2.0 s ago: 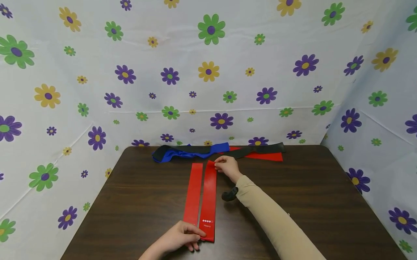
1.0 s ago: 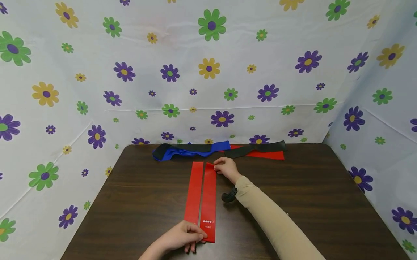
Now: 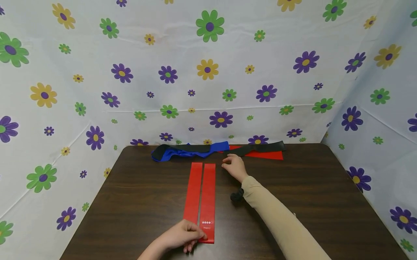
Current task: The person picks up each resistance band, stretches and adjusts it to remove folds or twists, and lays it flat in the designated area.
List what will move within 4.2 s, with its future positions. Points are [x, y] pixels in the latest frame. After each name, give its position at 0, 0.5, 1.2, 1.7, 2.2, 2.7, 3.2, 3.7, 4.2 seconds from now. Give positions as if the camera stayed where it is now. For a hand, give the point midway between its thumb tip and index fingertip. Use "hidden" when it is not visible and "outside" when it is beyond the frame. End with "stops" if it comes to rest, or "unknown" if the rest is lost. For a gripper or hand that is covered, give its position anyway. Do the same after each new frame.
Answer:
black resistance band: [252, 147] [252, 147] [253, 157] [247, 164] [247, 163] [248, 164] [250, 171] [245, 176] [242, 181]
left hand: [203, 241] [210, 200] [219, 175] [223, 177] [226, 177] [227, 189] [223, 190] [217, 192] [213, 197]
right hand: [222, 164] [223, 166] [225, 173] [227, 184] [236, 176] [233, 174] [241, 173] [262, 169] [269, 168]

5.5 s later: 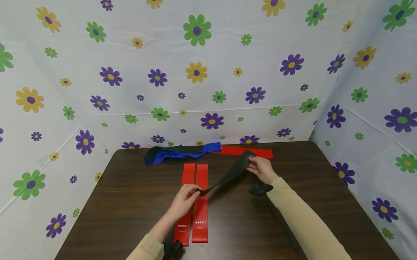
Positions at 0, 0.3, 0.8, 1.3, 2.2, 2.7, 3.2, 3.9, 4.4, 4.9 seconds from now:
black resistance band: [229, 177] [227, 179] [225, 180] [225, 184] [221, 193] [221, 194] [219, 194] [220, 199] stops
left hand: [200, 194] [203, 200] [204, 206] [209, 213] [211, 225] [213, 230] [214, 232] [218, 238] stops
right hand: [250, 158] [248, 156] [243, 154] [240, 154] [232, 156] [229, 157] [225, 158] [224, 164] [222, 164] [220, 167]

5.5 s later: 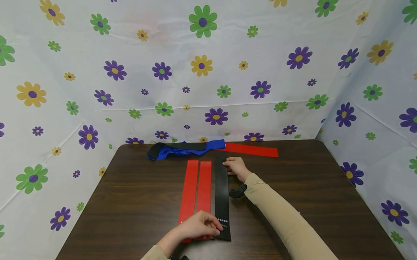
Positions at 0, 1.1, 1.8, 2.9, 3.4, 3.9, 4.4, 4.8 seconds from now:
left hand: [220, 235] [222, 235] [223, 235] [223, 233] [223, 210] [224, 186] [229, 185] [231, 174]
right hand: [224, 162] [224, 164] [225, 165] [247, 153] [278, 153] [275, 154] [264, 155] [250, 166]

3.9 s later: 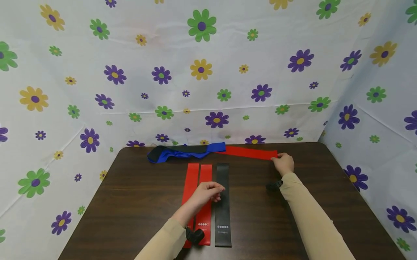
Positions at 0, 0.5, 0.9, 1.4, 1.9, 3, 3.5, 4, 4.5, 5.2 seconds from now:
red resistance band: [247, 152] [242, 153] [238, 153] [230, 158] [223, 165] [231, 175] [229, 182] [225, 199] [220, 207] [220, 209]
left hand: [223, 191] [229, 189] [232, 178] [234, 170] [223, 160] [204, 170] [198, 188] [199, 214] [198, 219] [199, 218]
right hand: [277, 157] [266, 159] [251, 170] [239, 181] [232, 188] [258, 184] [261, 183] [259, 187] [253, 191] [252, 189]

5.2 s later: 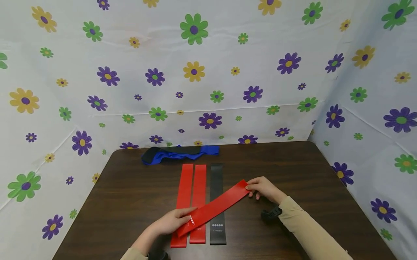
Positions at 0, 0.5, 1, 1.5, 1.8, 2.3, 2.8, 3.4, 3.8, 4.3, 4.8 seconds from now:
red resistance band: [214, 207] [215, 206] [216, 201] [218, 201] [218, 202] [219, 201] [222, 202] [227, 202] [231, 200] stops
left hand: [194, 217] [192, 213] [190, 216] [192, 226] [194, 230] [197, 232] [206, 241] [218, 244] [224, 242] [231, 242] [235, 239]
right hand: [245, 188] [247, 187] [246, 180] [244, 173] [242, 172] [241, 167] [238, 164] [237, 163] stops

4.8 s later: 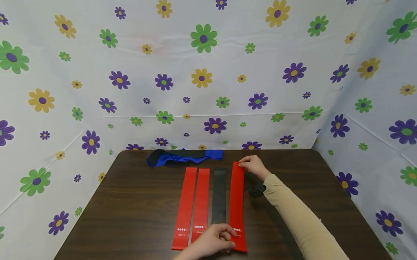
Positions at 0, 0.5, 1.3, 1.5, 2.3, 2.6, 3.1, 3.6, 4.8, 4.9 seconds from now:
blue resistance band: [190, 160] [190, 160] [190, 160] [190, 160] [190, 160] [190, 160] [190, 159] [189, 163] [179, 162] [179, 163]
left hand: [236, 243] [239, 243] [239, 242] [239, 242] [239, 242] [238, 241] [238, 240] [226, 213] [201, 162] [202, 165]
right hand: [239, 164] [239, 166] [237, 168] [237, 168] [233, 166] [222, 163] [218, 160] [217, 152] [204, 159] [206, 160]

